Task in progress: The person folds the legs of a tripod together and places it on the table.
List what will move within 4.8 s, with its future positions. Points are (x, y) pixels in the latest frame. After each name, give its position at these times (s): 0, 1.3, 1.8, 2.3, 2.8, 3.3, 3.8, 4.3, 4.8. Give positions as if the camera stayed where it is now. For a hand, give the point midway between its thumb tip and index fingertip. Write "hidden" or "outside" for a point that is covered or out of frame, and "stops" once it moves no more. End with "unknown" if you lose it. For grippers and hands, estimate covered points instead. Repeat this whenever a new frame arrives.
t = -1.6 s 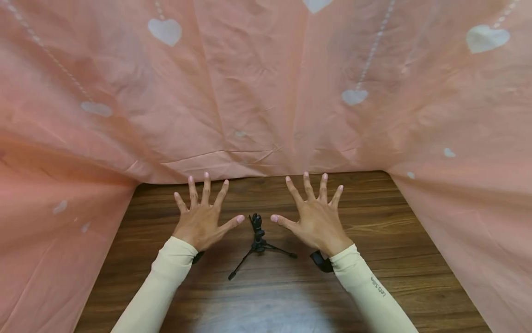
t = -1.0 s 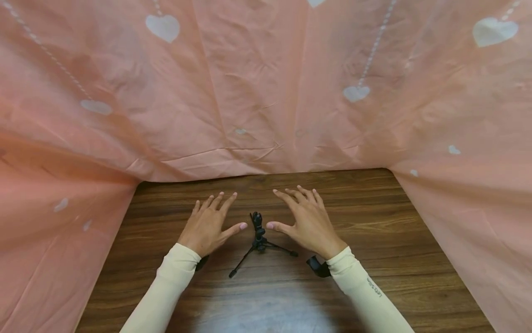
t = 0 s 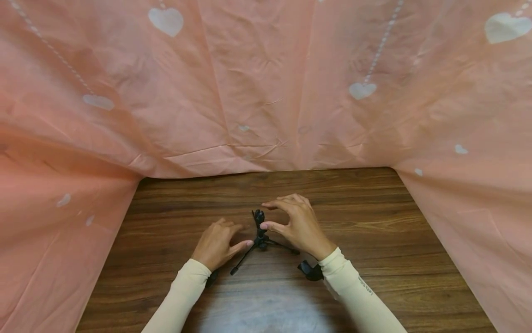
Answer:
left hand: (255, 236) (260, 249) (260, 248) (260, 247) (260, 245) (260, 242) (260, 241) stops

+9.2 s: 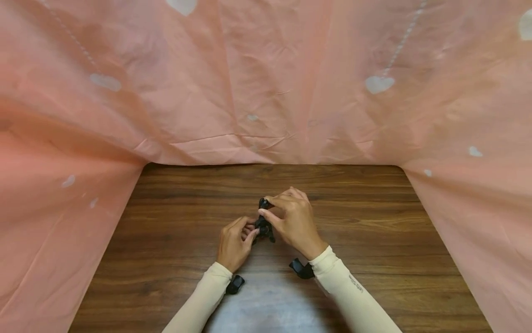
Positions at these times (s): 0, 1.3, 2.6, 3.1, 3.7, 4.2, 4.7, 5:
left hand: (263, 227) (260, 197) (274, 203) stops
right hand: (266, 206) (280, 216) (273, 232) (273, 233) (279, 228) stops

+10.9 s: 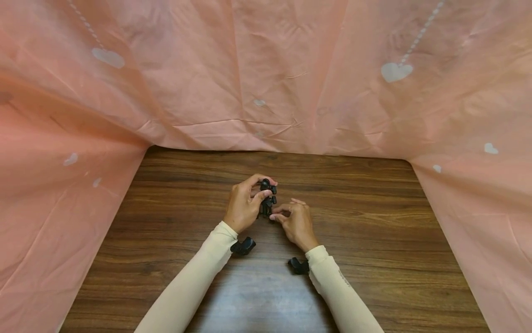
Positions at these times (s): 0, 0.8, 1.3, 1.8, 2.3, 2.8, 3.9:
left hand: (280, 187) (276, 185) (262, 179) (247, 184) (241, 190) (235, 192) (236, 200)
right hand: (276, 214) (267, 210) (270, 210) (275, 212) (282, 211) (285, 209) (293, 205)

